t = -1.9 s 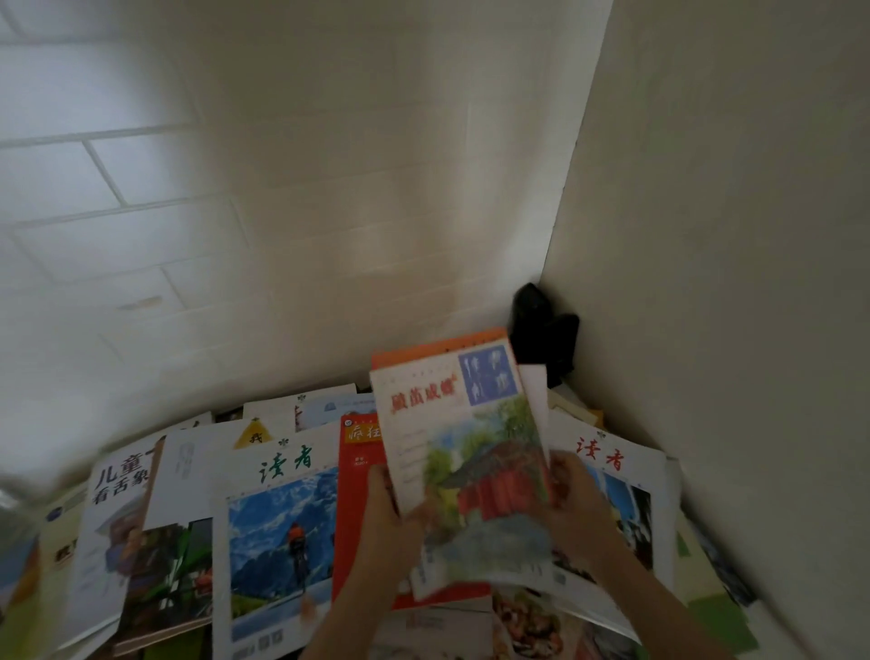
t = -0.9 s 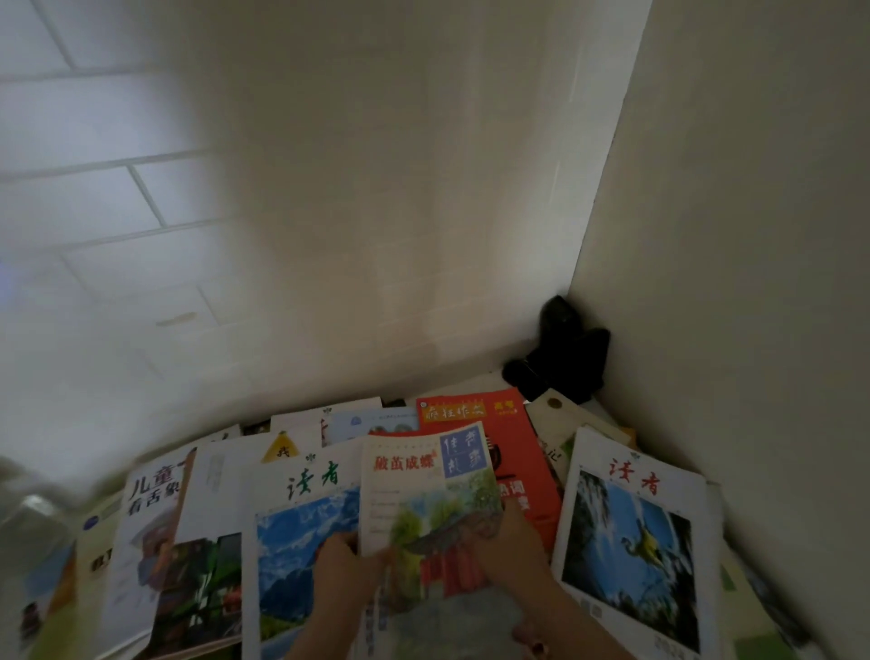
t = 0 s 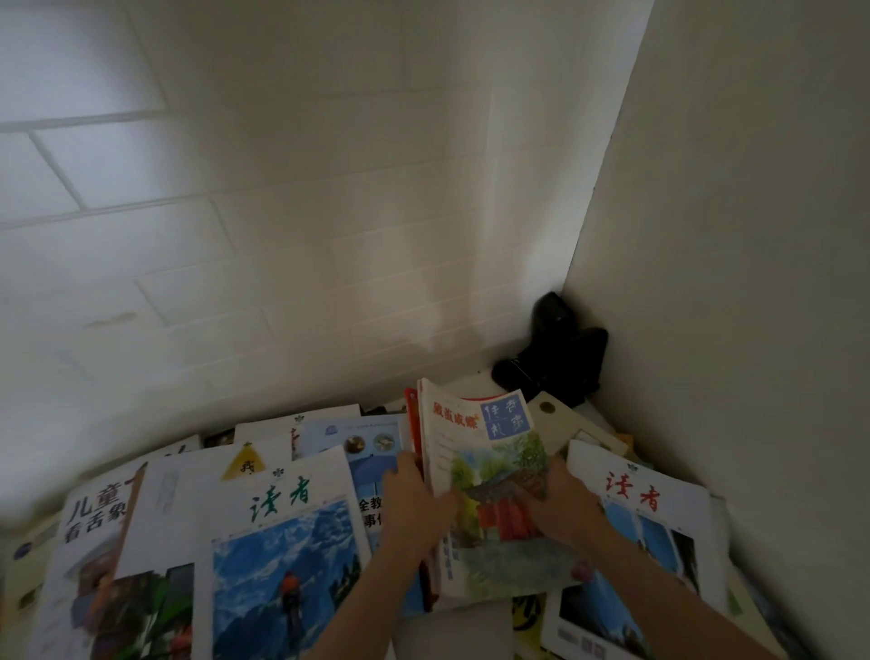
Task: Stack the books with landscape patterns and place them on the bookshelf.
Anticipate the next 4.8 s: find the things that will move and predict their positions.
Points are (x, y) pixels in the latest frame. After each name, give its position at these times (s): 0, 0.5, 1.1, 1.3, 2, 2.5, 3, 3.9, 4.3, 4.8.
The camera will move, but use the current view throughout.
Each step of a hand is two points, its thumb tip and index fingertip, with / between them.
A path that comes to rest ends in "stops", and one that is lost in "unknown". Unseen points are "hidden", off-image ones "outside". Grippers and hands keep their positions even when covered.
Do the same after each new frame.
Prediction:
book stack with red pavilion cover: (492, 493) (313, 577) (260, 503) (268, 533) (288, 576) (295, 609) (484, 488) (402, 468) (355, 483) (186, 453)
red book: (415, 442) (353, 421) (239, 382) (245, 472) (212, 508) (189, 532) (268, 457) (397, 334) (337, 408) (128, 286)
magazine with cyclist and mountains cover: (285, 569) (285, 569) (285, 569) (285, 569) (285, 569) hidden hidden (396, 316) (366, 380) hidden
left hand: (457, 485)/(429, 468) (282, 562)/(268, 548) (218, 546)/(185, 493) (219, 559)/(179, 507) (252, 571)/(219, 597) (256, 606)/(219, 594) (440, 490)/(414, 449) (353, 498)/(285, 409) (309, 525)/(280, 474) (113, 529)/(61, 477)
right hand: (510, 480)/(530, 463) (356, 545)/(390, 499) (323, 504)/(340, 450) (305, 542)/(368, 464) (332, 533)/(331, 527) (323, 585)/(349, 552) (509, 496)/(510, 472) (445, 499)/(469, 432) (395, 508)/(414, 460) (272, 484)/(296, 424)

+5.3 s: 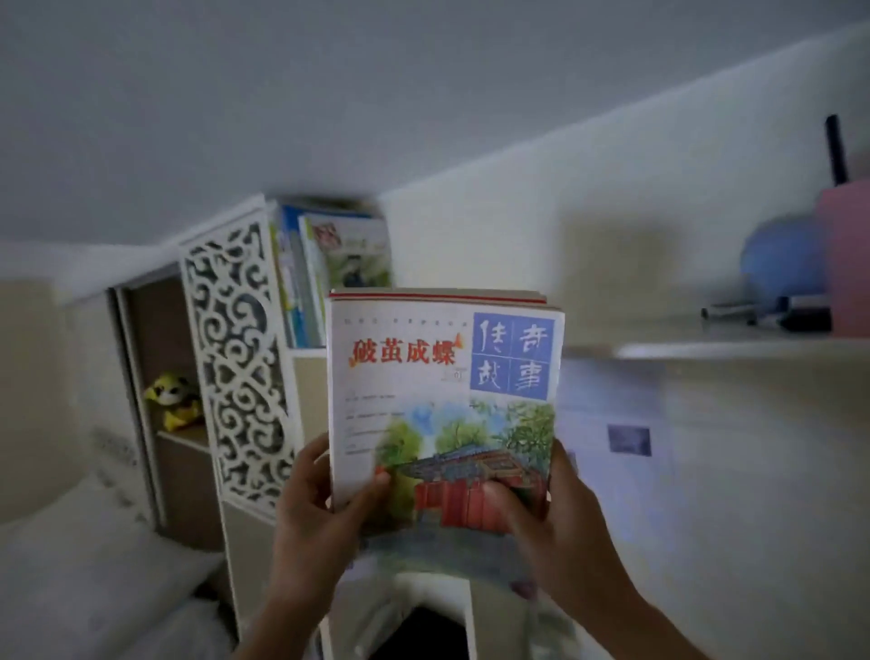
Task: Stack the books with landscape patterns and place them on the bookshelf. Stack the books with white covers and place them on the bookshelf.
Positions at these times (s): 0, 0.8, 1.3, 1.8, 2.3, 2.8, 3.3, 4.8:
book stack with red pavilion cover: (442, 433) (369, 273) (363, 278) (350, 281) (361, 280) (359, 279) (375, 323) hidden
red book: (438, 297) (312, 249) (318, 265) (314, 275) (325, 275) (326, 273) hidden hidden
left hand: (385, 482)/(355, 433) (349, 288)/(321, 278) (339, 317)/(320, 298) (328, 323)/(322, 307) (338, 334)/(326, 304) (341, 335)/(332, 297) (462, 517)/(472, 503) unknown
right hand: (493, 484)/(503, 438) (395, 280)/(407, 265) (388, 307)/(397, 291) (336, 332)/(365, 290) (331, 343)/(370, 281) (332, 340)/(370, 283) (533, 538)/(525, 517) unknown

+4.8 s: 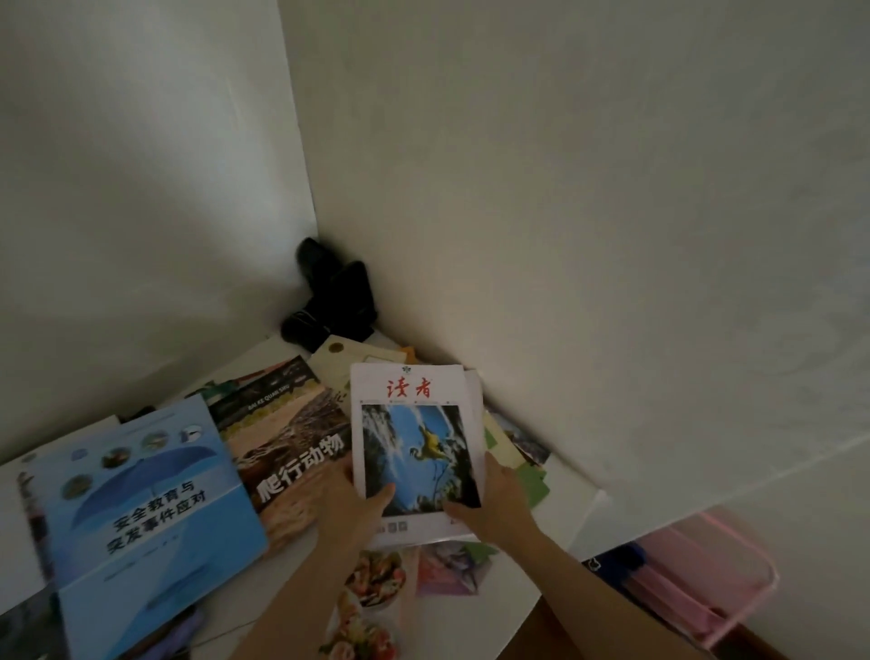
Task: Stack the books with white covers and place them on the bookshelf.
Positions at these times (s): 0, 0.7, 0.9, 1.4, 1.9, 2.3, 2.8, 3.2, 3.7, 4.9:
magazine with yellow animal on blue cover: (415, 453) (251, 483) (239, 500) (143, 492) (171, 404) (237, 356) (135, 328) (21, 534) (81, 495) outside
cream book with red title: (492, 442) (426, 465) (433, 451) (253, 492) (266, 447) (265, 425) (205, 444) (149, 523) (203, 479) outside
left hand: (396, 479)/(365, 460) (224, 518)/(191, 517) (212, 543)/(182, 548) (200, 516)/(192, 528) (223, 528)/(185, 490) (246, 466)/(186, 425) (178, 478)/(135, 473) (121, 551)/(57, 564) (180, 514)/(129, 506) outside
right hand: (437, 497)/(482, 461) (458, 459)/(463, 473) (465, 439)/(473, 425) (296, 463)/(304, 447) (290, 467)/(297, 434) (317, 446)/(330, 400) (257, 441)/(258, 404) (196, 516)/(210, 488) (242, 473)/(273, 395) outside

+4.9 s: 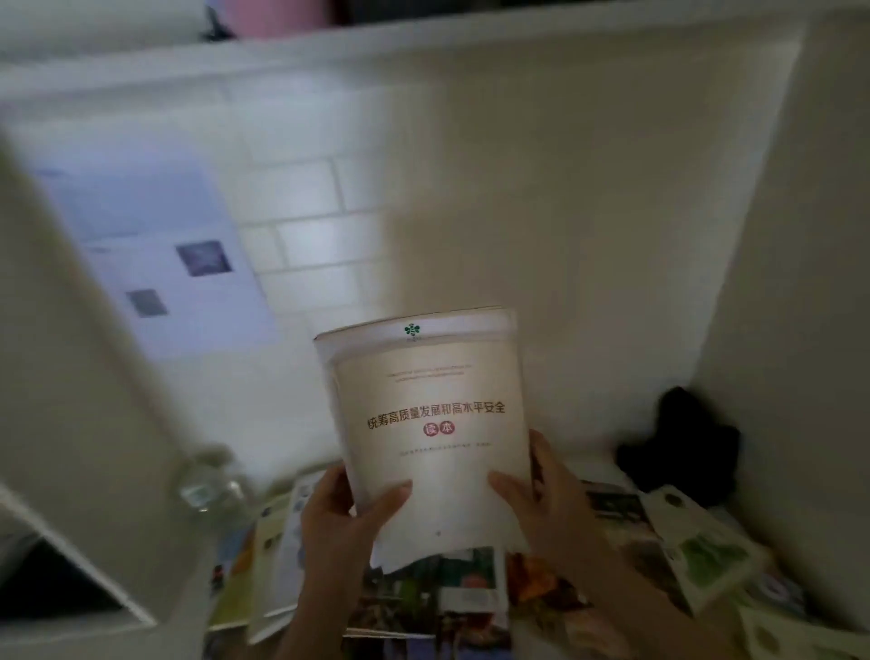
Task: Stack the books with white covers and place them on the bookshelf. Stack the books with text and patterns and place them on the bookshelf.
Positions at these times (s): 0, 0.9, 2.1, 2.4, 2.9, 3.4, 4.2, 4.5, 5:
magazine with yellow animal on blue cover: (415, 333) hidden outside outside outside outside outside hidden hidden
cream book with red title: (438, 446) outside outside outside outside outside outside hidden hidden
right hand: (492, 472)/(498, 434) outside outside outside outside outside outside (29, 448)/(36, 447) (363, 610)/(377, 538)

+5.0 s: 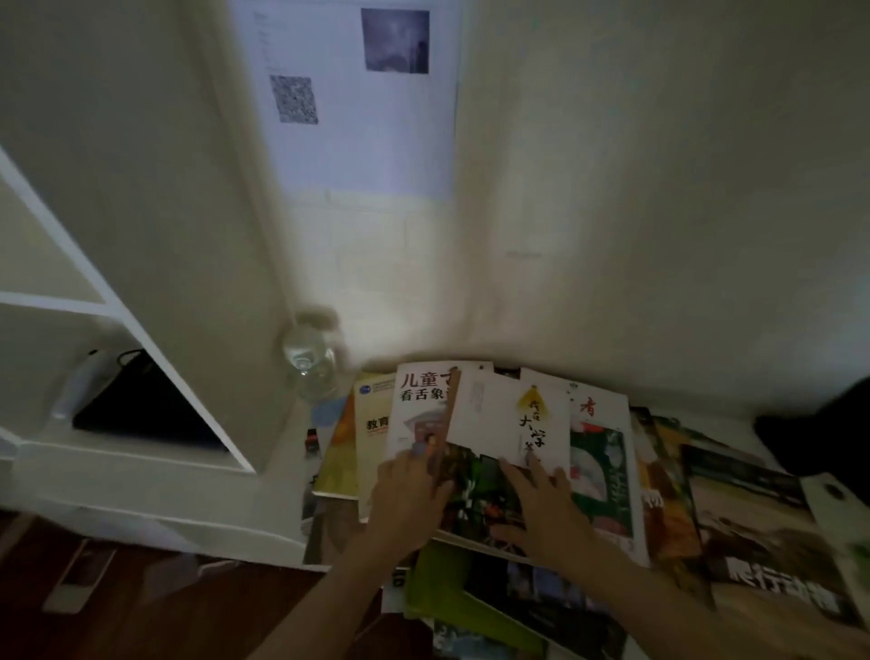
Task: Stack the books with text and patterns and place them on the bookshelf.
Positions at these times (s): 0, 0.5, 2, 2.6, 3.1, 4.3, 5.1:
book with yellow triangle and garden photo: (503, 463) (524, 466) (599, 484) (623, 518) (615, 539) (580, 497) (577, 602)
white book with parent and child illustration: (421, 429) (421, 429) (421, 429) (421, 429) (421, 429) (434, 438) (580, 501)
left hand: (449, 471)/(431, 441) (480, 479)/(438, 436) (566, 482)/(535, 450) (566, 507)/(540, 488) (566, 527)/(539, 499) (434, 461)/(409, 447) (560, 507)/(534, 477)
right hand: (489, 526)/(503, 455) (504, 521)/(540, 454) (619, 479)/(637, 481) (662, 516)/(670, 491) (644, 537)/(660, 515) (613, 493)/(627, 471) (613, 502)/(614, 483)

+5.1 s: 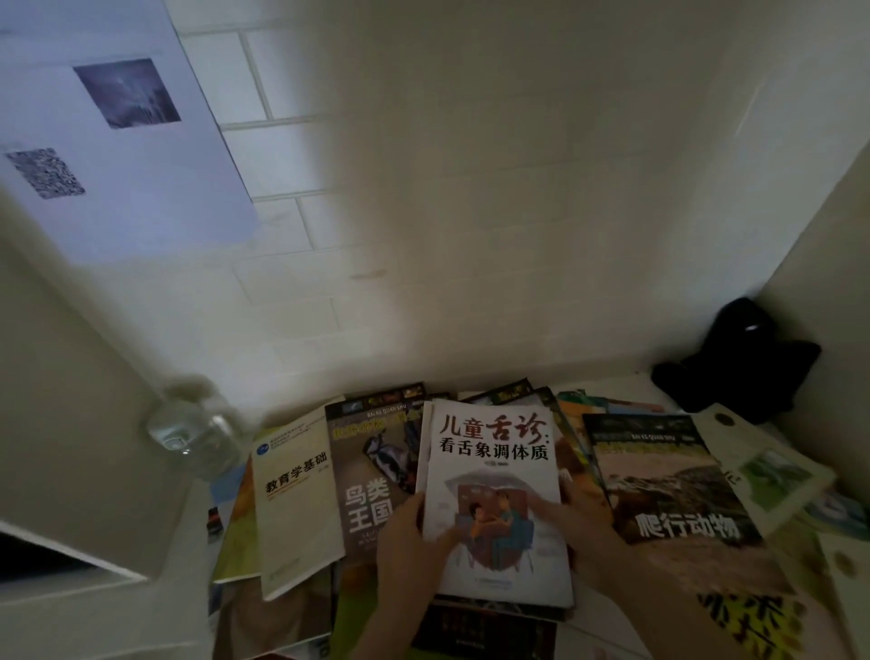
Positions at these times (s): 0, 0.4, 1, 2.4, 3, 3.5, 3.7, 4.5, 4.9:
book with yellow triangle and garden photo: (496, 612) (417, 550) (420, 542) (424, 440) (522, 378) (525, 370) (492, 308) hidden hidden
white book with parent and child illustration: (496, 501) (493, 505) (497, 508) hidden (507, 392) (514, 386) (485, 323) hidden hidden
cream textbook with red and black stripes: (299, 501) (295, 493) (286, 494) (492, 507) (512, 452) (514, 450) (492, 430) hidden hidden
left hand: (466, 517)/(441, 493) (330, 517)/(309, 508) (287, 521)/(271, 500) (473, 527)/(429, 466) (474, 475)/(451, 420) (476, 481)/(451, 427) (452, 460)/(423, 413) unknown
right hand: (519, 495)/(522, 474) (521, 493)/(525, 471) (519, 494)/(525, 471) (520, 496)/(532, 465) (542, 471)/(564, 413) (534, 483)/(568, 424) (517, 460)/(546, 394) unknown

